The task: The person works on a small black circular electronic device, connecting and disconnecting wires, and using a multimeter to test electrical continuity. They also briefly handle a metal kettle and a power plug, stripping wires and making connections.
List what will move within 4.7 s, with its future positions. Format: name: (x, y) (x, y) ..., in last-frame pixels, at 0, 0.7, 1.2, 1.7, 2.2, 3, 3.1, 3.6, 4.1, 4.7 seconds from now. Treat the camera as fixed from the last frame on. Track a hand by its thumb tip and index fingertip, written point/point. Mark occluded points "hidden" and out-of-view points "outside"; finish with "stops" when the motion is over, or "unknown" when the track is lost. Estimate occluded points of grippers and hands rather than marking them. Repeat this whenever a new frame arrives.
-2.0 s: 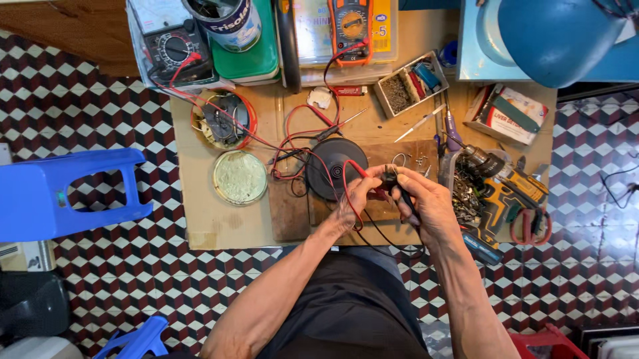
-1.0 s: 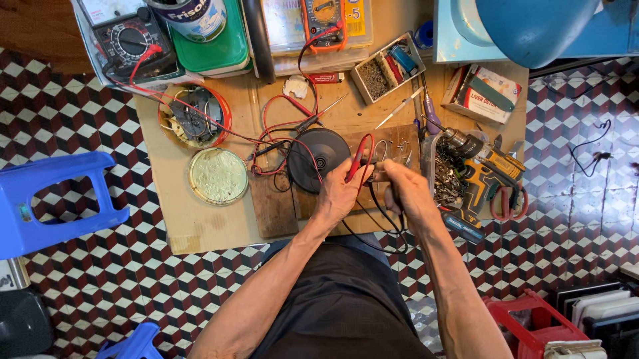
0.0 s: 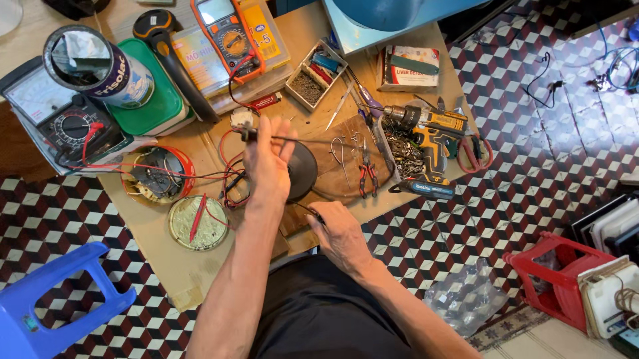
black power plug with cord: (249, 134) (277, 153) (338, 175) (327, 156) (325, 162) (332, 165) (332, 165) (333, 167) (333, 162) (337, 155)
black multimeter probe: (313, 213) (291, 184) stops
green-handled utility knife: (451, 146) (451, 146) (437, 161) (462, 114) (396, 171) (390, 180) (391, 177) (392, 178) (390, 180) (399, 174)
left hand: (263, 121)/(269, 118) (298, 151)/(289, 139) (334, 159)/(325, 144) (343, 157)/(319, 147) (340, 161)/(320, 148) (343, 168)/(327, 151) (343, 168)/(327, 151) (346, 169)/(329, 154) (346, 165)/(331, 149) (351, 158)/(334, 139)
right hand: (311, 218)/(312, 201) (472, 168)/(459, 169) (439, 135)/(440, 136) (471, 101)/(473, 100) (374, 142)/(356, 142) (357, 158)/(338, 157) (359, 154)/(338, 155) (361, 153)/(342, 157) (360, 161)/(342, 156) (364, 152)/(346, 149)

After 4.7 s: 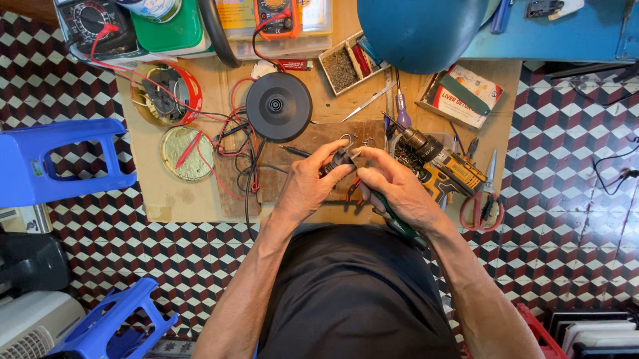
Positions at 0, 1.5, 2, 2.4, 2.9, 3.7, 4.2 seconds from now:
black power plug with cord: (338, 159) (354, 137) (354, 139) (354, 140) (356, 140) (354, 142) (352, 144)
green-handled utility knife: (389, 211) (390, 155) (386, 156) (387, 157) (384, 154) (378, 154) (379, 156)
left hand: (350, 169)/(344, 141) (355, 140)/(366, 138) (361, 145)/(361, 133) (362, 148)/(360, 133) (363, 150)/(359, 131) stops
right hand: (364, 173)/(353, 157) (375, 147)/(375, 138) (378, 150)/(379, 143) (381, 149)/(382, 143) (377, 153)/(378, 144) (376, 155)/(378, 146) (378, 156)/(378, 149)

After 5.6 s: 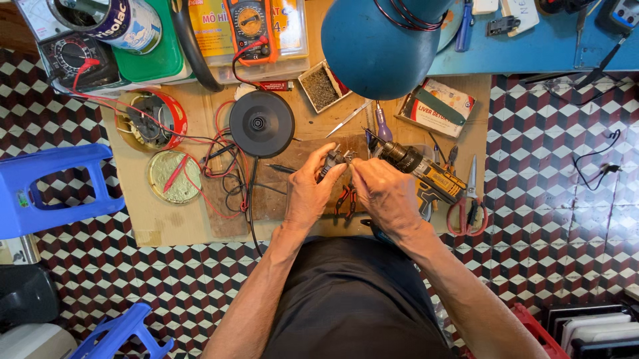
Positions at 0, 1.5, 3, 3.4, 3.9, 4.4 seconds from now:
black power plug with cord: (332, 160) (334, 164) (343, 163) (340, 169) stops
left hand: (343, 167)/(332, 144) (345, 172)/(335, 147) (342, 167)/(345, 154) (349, 175)/(338, 156) stops

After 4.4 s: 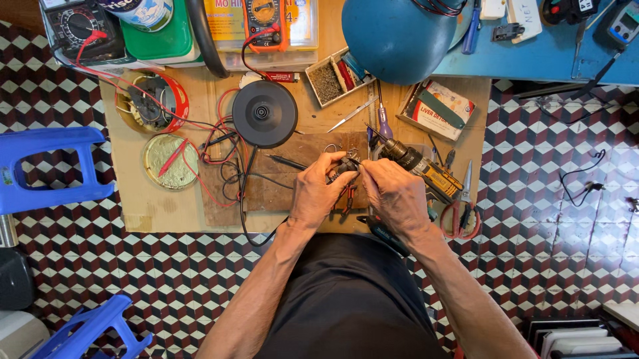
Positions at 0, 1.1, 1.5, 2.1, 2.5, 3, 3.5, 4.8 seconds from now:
green-handled utility knife: (365, 171) (375, 158) stops
left hand: (353, 174)/(342, 153) (361, 166)/(350, 147) (359, 167)/(349, 148) (358, 166)/(352, 147) (359, 167)/(350, 147) (358, 165)/(352, 146) (358, 163)/(353, 145) (358, 160)/(352, 142)
right hand: (361, 172)/(364, 167) (374, 160)/(375, 154) (369, 166)/(371, 159) (372, 161)/(374, 153) (367, 163)/(370, 158) (369, 165)/(372, 159) (370, 162)/(373, 155) (371, 159)/(373, 156)

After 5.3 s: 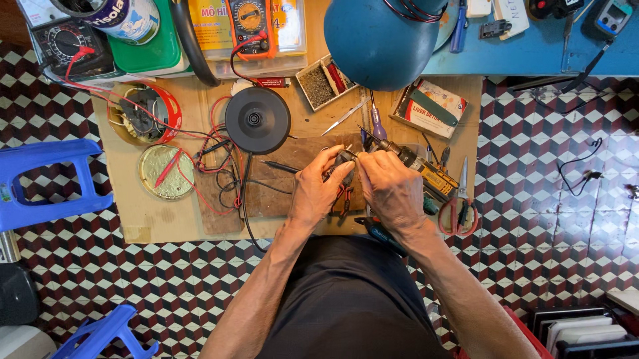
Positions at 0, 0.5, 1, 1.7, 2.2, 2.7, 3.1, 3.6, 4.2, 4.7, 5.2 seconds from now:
black power plug with cord: (342, 158) (342, 157) (346, 157) (345, 158) (336, 159) (335, 161) (323, 167) (297, 172) (213, 216) (139, 240) (155, 229)
green-handled utility knife: (362, 162) (365, 155) (366, 161) (364, 161) (381, 149) (379, 152) (405, 147) (354, 149) (304, 162) (343, 142) (343, 142)
left hand: (350, 165)/(342, 146) (349, 165)/(341, 146) (350, 166)/(341, 148) (349, 166)/(339, 146) (334, 159)/(340, 146) (335, 167)/(332, 154) (327, 172)/(328, 154) (309, 169)/(299, 156) (214, 221)/(214, 213) (126, 246)/(134, 237) (141, 234)/(151, 227)
right hand: (360, 163)/(364, 158) (365, 161)/(368, 155) (361, 164)/(364, 157) (361, 164)/(364, 160) (383, 154)/(381, 150) (381, 159)/(376, 155) (407, 153)/(402, 150) (353, 151)/(353, 146) (283, 180)/(283, 182) (294, 158)/(300, 149) (224, 146)/(224, 135)

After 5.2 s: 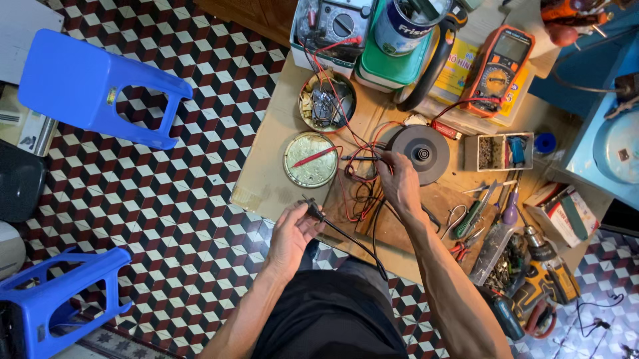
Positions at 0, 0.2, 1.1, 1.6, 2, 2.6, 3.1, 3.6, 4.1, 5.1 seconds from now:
black power plug with cord: (313, 209) (311, 208) (348, 171) (327, 192) (329, 173) (287, 151) (318, 152) (342, 242) (314, 255) (427, 237)
round black kettle base: (419, 155) (419, 155) (419, 155) (419, 155) (419, 155) (419, 155) (419, 155) (419, 155) (426, 163) (448, 257)
red multimeter probe: (313, 157) (313, 157) (313, 157) (423, 186) (444, 222) outside (551, 325) (418, 208) (432, 204) (452, 269)
black multimeter probe: hidden hidden (405, 220) (433, 239) (467, 264) outside (630, 345) (463, 177) (466, 169) (492, 248)
left hand: (302, 208)/(306, 205) (302, 205)/(310, 199) (377, 172)/(377, 172) (349, 175)/(354, 174) (354, 164)/(355, 165) (310, 137)/(304, 147) (346, 145)/(332, 149) (374, 229)/(359, 226) (343, 243)/(325, 229) (442, 248)/(434, 221)
right hand: (383, 166)/(386, 156) (357, 146)/(364, 128) (405, 126)/(393, 132) (469, 196)/(425, 168) (532, 246)/(463, 196) outside outside (447, 178)/(450, 190) (446, 175)/(451, 185) (502, 273)/(486, 261)

